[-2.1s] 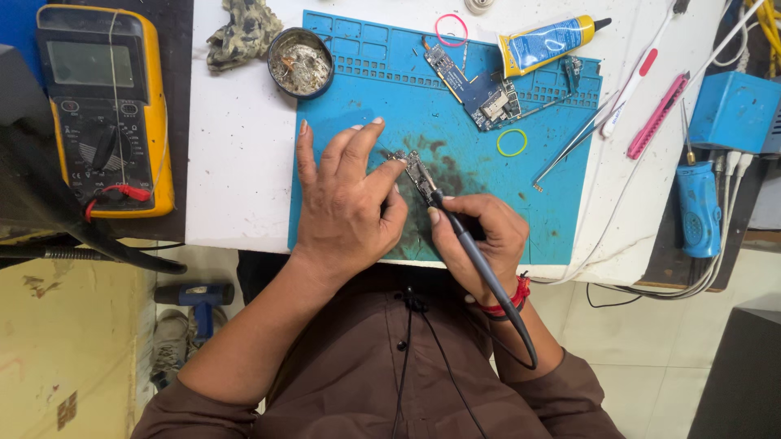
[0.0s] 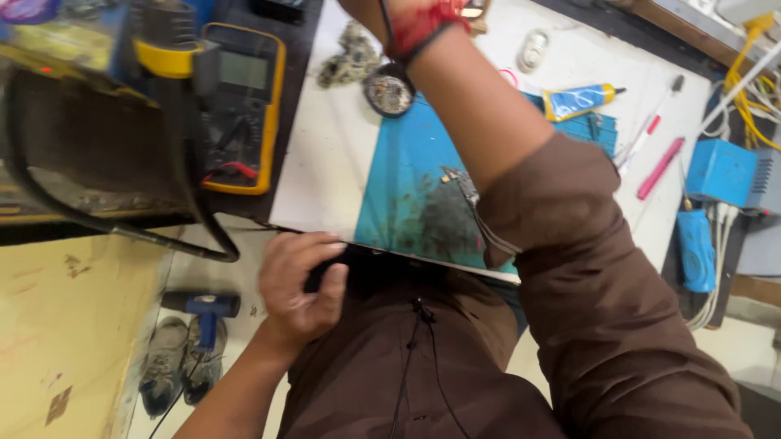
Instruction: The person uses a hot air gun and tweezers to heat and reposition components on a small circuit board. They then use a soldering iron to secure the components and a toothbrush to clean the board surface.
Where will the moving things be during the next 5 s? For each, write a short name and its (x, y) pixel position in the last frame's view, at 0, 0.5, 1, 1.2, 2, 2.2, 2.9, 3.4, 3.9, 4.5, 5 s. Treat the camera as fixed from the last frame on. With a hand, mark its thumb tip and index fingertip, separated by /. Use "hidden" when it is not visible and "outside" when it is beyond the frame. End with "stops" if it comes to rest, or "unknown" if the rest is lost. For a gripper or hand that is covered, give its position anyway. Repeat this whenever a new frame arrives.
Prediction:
hot air gun with yellow collar: (171, 91) (177, 90) (201, 95) (151, 66) (488, 214) (454, 231) (401, 182) (369, 195) (332, 192) stops
metal tweezers: (603, 176) (603, 176) (603, 176) (603, 176) (603, 176) (603, 176) (598, 171) (596, 188) (475, 109) (449, 89) (448, 92)
left hand: (339, 261)/(334, 247) (219, 185)/(174, 164) (228, 158)/(200, 156) (187, 157)/(159, 147) (431, 305)/(400, 238) (402, 263)/(373, 198) (404, 157)/(390, 176) (322, 179)/(323, 193) (283, 179)/(291, 192) (295, 182)/(300, 194) unknown

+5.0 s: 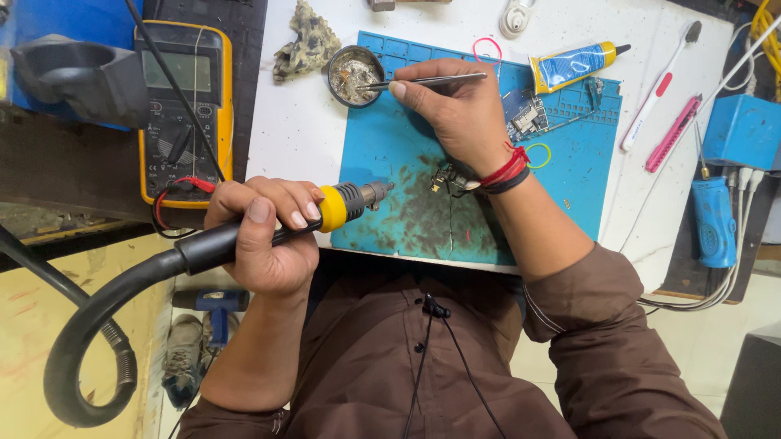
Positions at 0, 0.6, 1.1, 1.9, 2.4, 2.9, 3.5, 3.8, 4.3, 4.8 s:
hot air gun with yellow collar: (290, 220) (291, 223) (297, 226) (308, 233) (360, 137) (388, 97) stops
metal tweezers: (423, 82) (432, 77) (424, 84) (448, 78) (539, 181) (510, 198) stops
right hand: (397, 90)/(397, 77) (407, 84)/(406, 73) (398, 93)/(398, 77) (423, 82)/(418, 70) (517, 176)/(520, 166) (485, 196)/(490, 186) (483, 194)/(489, 184) (484, 194)/(490, 184) stops

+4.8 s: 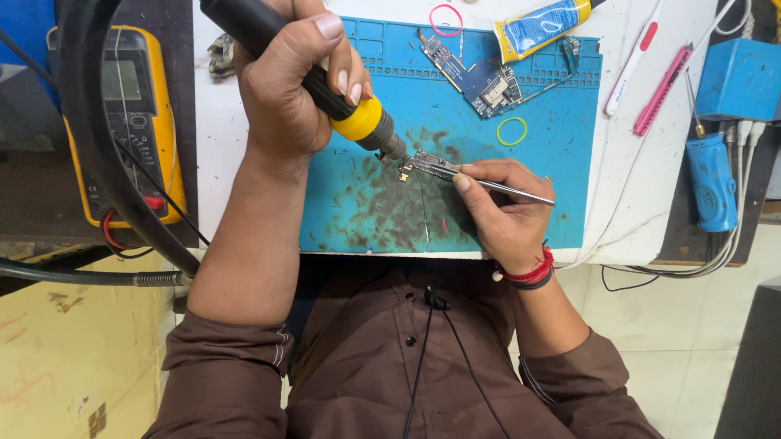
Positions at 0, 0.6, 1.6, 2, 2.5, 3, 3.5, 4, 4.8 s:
hot air gun with yellow collar: (321, 91) (303, 91) (307, 87) (308, 90) (304, 86) (304, 90) (306, 89) (306, 88) (295, 85)
metal tweezers: (486, 183) (470, 160) (469, 166) (493, 165) (488, 177) (478, 177) (477, 177) (477, 177) (483, 174)
small narrow circuit board: (437, 165) (435, 148) (428, 158) stops
left hand: (321, 26)/(319, 62) (298, 19)/(295, 50) (301, 17)/(299, 45) (299, 18)/(296, 43) (298, 19)/(297, 49) (299, 19)/(299, 52) (302, 20)/(305, 53) (301, 22)/(303, 54) (269, 7)/(275, 46)
right hand: (464, 178)/(468, 168) (449, 167)/(452, 145) (445, 169)/(450, 150) (472, 161)/(482, 137) (459, 177)/(465, 158) (449, 175)/(453, 160) (448, 176)/(451, 161) (448, 176)/(453, 161) (452, 173)/(458, 158)

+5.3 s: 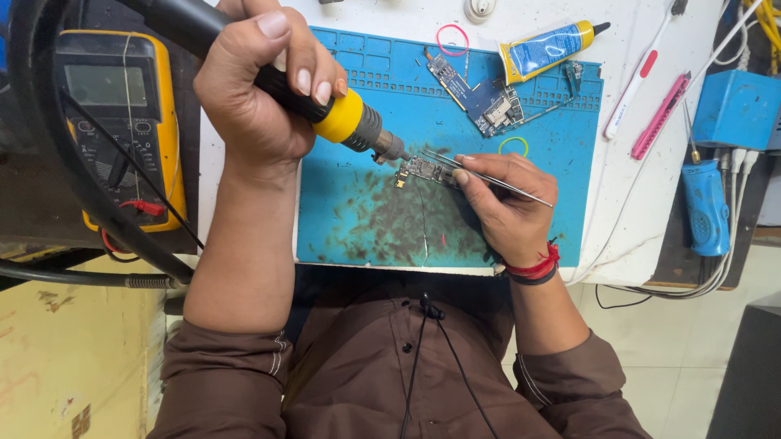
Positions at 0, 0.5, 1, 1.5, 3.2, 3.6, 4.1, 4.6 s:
hot air gun with yellow collar: (297, 95) (286, 87) (123, 243) outside (8, 163) stops
grey soldering iron: hidden hidden hidden hidden hidden (493, 245) (548, 217) (494, 226)
metal tweezers: (487, 178) (490, 175) (499, 175) (495, 179) (583, 160) stops
left hand: (265, 21)/(275, 64) (220, 18)/(253, 66) (8, 373)/(91, 236) outside/(79, 195) outside (488, 313)/(523, 311) outside (379, 318)/(370, 297)
right hand: (459, 175)/(465, 160) (462, 172)/(467, 155) (472, 169)/(480, 151) (467, 175)/(474, 157) (536, 191)/(571, 172) (455, 218)/(492, 202) (531, 196)/(536, 170) (473, 204)/(482, 184)

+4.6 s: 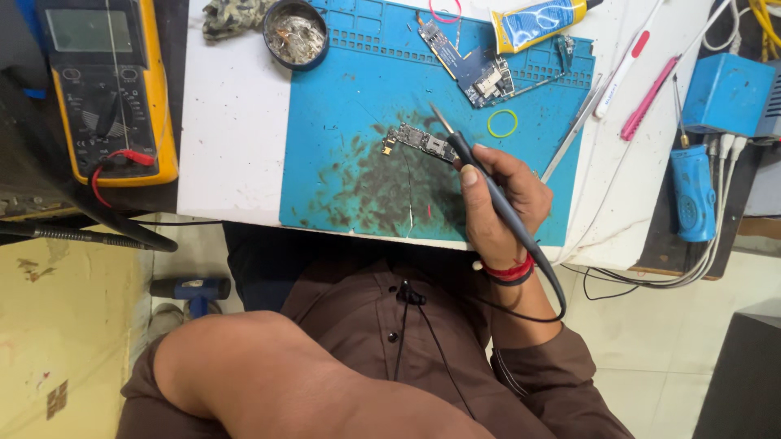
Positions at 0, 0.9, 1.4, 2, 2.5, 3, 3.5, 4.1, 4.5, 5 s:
grey soldering iron: (491, 191) (490, 192) (502, 192) (594, 187) (508, 237) (461, 184) (463, 193) (477, 204) stops
metal tweezers: (570, 134) (570, 134) (570, 134) (596, 117) (445, 212) (318, 159) (316, 131) (329, 137) stops
left hand: (370, 270)/(361, 248) (375, 166)/(369, 151) (391, 176)/(385, 151) (395, 188)/(391, 166) (403, 215)/(426, 189) (358, 164)/(340, 148) (370, 132)/(354, 133) (377, 136)/(362, 141) stops
right hand: (470, 168)/(480, 148) (453, 172)/(463, 159) (470, 158)/(475, 141) (584, 150)/(618, 144) (457, 230)/(494, 208) (441, 164)/(454, 144) (429, 173)/(459, 136) (439, 176)/(451, 165) (431, 177)/(441, 170) (431, 176)/(439, 168)

